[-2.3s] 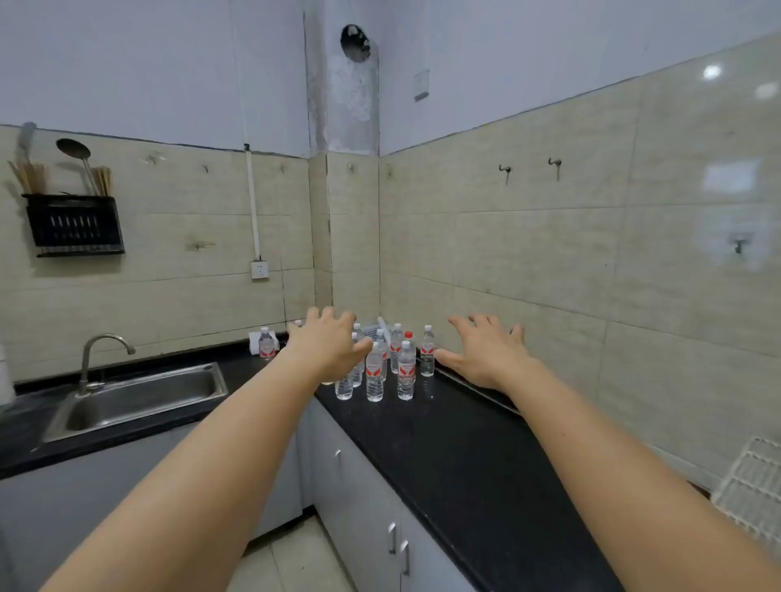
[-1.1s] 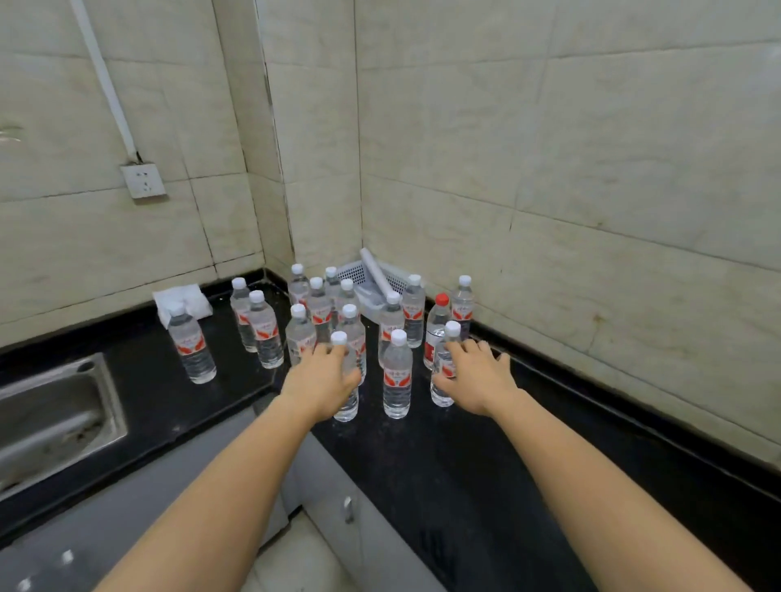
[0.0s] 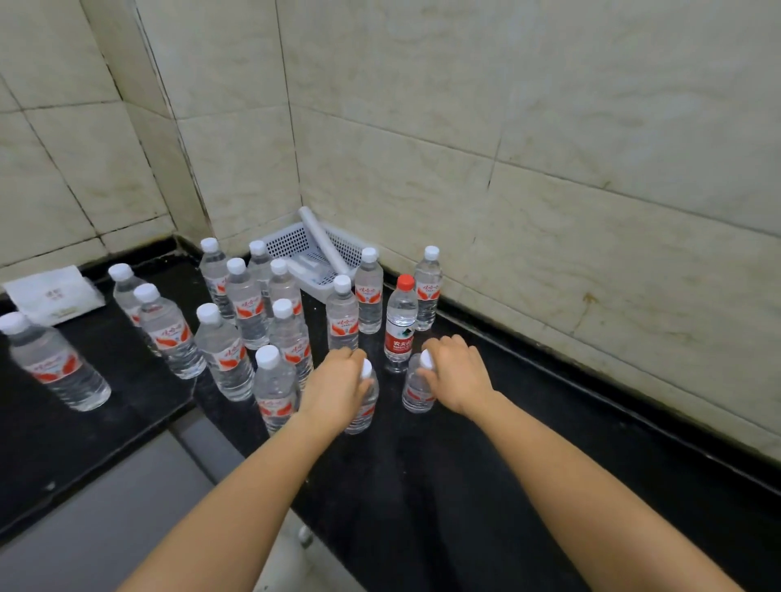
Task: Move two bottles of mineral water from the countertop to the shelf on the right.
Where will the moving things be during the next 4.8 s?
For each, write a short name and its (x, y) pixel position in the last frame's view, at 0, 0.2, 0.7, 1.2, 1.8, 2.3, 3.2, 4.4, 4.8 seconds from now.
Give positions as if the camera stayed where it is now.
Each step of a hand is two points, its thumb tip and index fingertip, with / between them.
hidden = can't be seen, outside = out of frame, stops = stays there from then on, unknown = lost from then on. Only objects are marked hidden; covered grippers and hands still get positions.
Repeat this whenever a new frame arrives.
white-capped water bottle: (361, 400) (375, 438) outside hidden hidden hidden hidden hidden hidden
white-capped water bottle: (419, 385) (457, 421) outside hidden hidden hidden hidden hidden hidden
left hand: (371, 372)/(365, 352) (394, 412)/(386, 395) outside unknown
right hand: (419, 363)/(426, 346) (463, 397)/(474, 389) outside unknown

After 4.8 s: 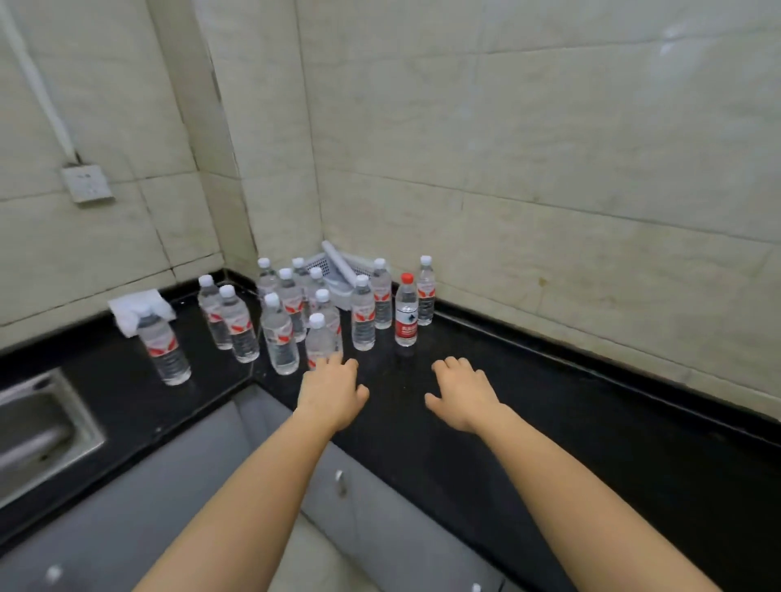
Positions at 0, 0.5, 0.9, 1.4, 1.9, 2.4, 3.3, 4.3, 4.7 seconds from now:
white-capped water bottle: (321, 344) (321, 344) (321, 344) (326, 355) (377, 383) (667, 473) outside outside outside
white-capped water bottle: (327, 317) (327, 317) (327, 317) (335, 331) (444, 392) outside outside outside outside
left hand: (363, 383)/(352, 366) (313, 341)/(300, 327) (325, 316)/(323, 302) (330, 330)/(325, 327) (390, 349)/(377, 352) (716, 429)/(692, 424) outside outside outside
right hand: (425, 392)/(435, 366) (344, 332)/(349, 317) (324, 302)/(320, 280) (330, 313)/(336, 306) (436, 357)/(445, 352) outside unknown

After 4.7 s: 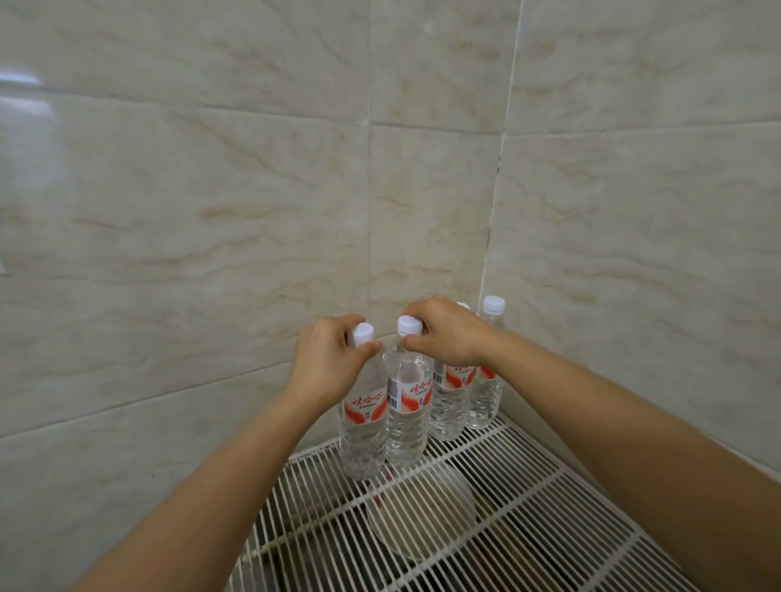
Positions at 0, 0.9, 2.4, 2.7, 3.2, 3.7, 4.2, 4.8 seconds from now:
left hand: (383, 336)/(374, 333) (367, 382)/(338, 338) unknown
right hand: (397, 344)/(414, 340) (406, 368)/(417, 313) unknown

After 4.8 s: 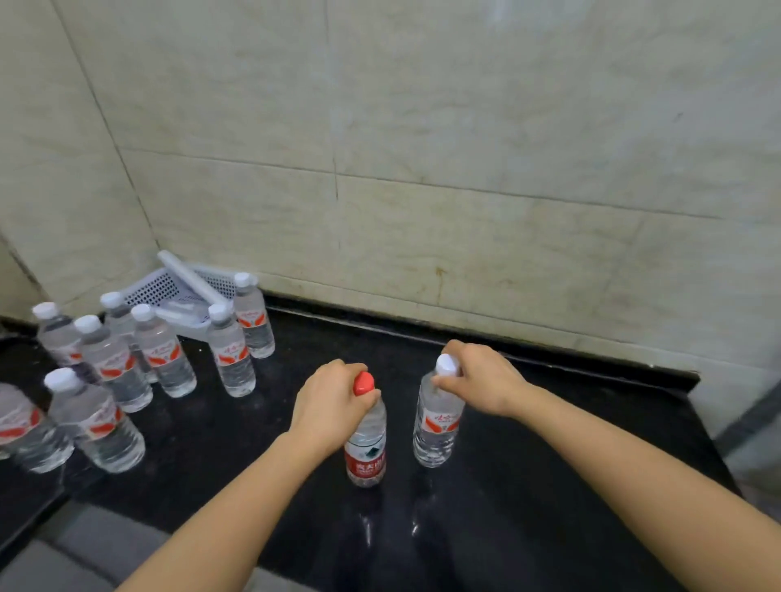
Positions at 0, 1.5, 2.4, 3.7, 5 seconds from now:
red-capped water bottle: (365, 432) outside outside outside outside
white-capped water bottle: (438, 413) outside outside outside outside
left hand: (378, 386)/(364, 387) outside outside outside outside
right hand: (431, 375)/(446, 367) outside outside outside outside

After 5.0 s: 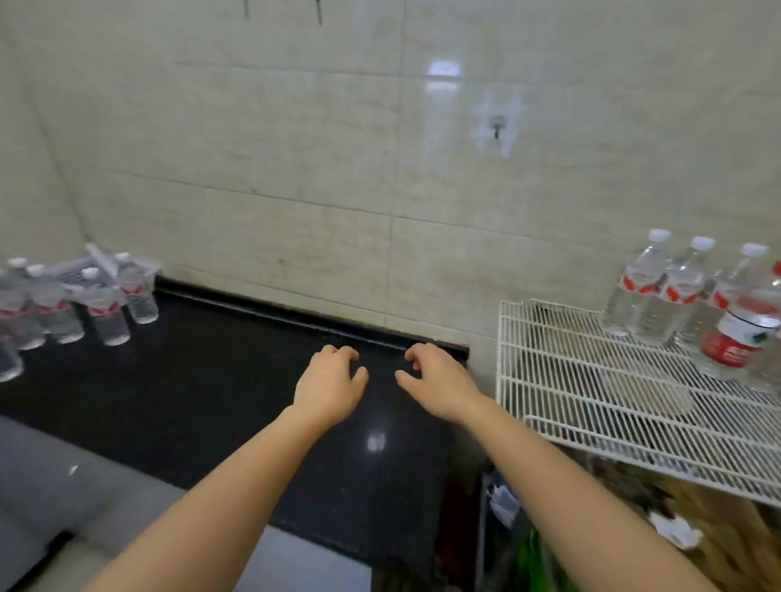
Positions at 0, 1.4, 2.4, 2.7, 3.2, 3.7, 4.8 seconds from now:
white-capped water bottle: (105, 308) (105, 308) (125, 304) (114, 316) (105, 368) (218, 381) (579, 311)
white-capped water bottle: (137, 289) (137, 289) (143, 290) (143, 309) (159, 365) (266, 395) (649, 342)
left hand: (365, 362)/(356, 346) (69, 292)/(67, 285) (108, 276)/(110, 274) (89, 294)/(93, 293) (87, 328)/(93, 324) (201, 342)/(208, 335) (610, 260)/(626, 244)
right hand: (395, 368)/(405, 350) (111, 291)/(127, 285) (125, 271)/(135, 269) (127, 289)/(134, 288) (133, 329)/(146, 330) (241, 351)/(256, 354) (669, 278)/(686, 282)

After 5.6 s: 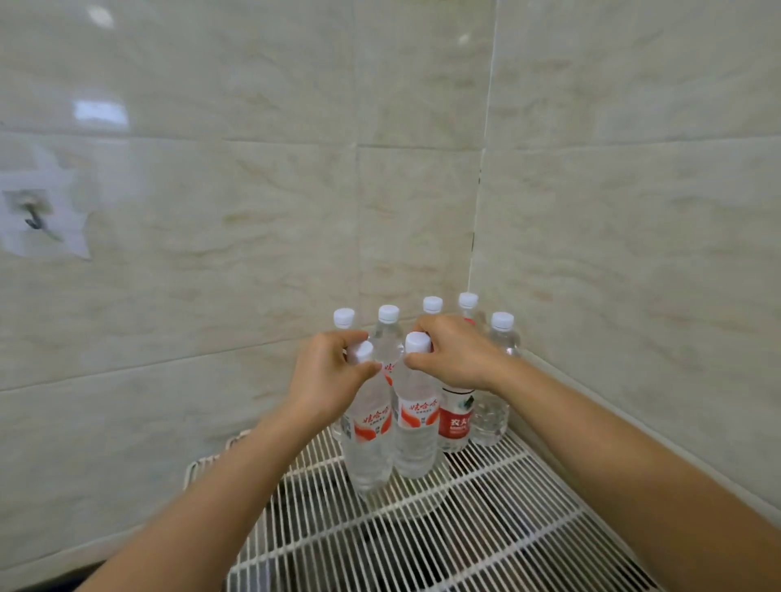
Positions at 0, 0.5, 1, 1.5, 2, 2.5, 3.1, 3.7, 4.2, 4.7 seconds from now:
left hand: (382, 363)/(367, 332) (382, 352)/(368, 321) (386, 353)/(376, 321) (367, 365)/(348, 323) outside unknown
right hand: (409, 355)/(425, 355) (404, 344)/(417, 340) (403, 346)/(413, 343) (397, 340)/(395, 310) (56, 584)/(90, 521) unknown

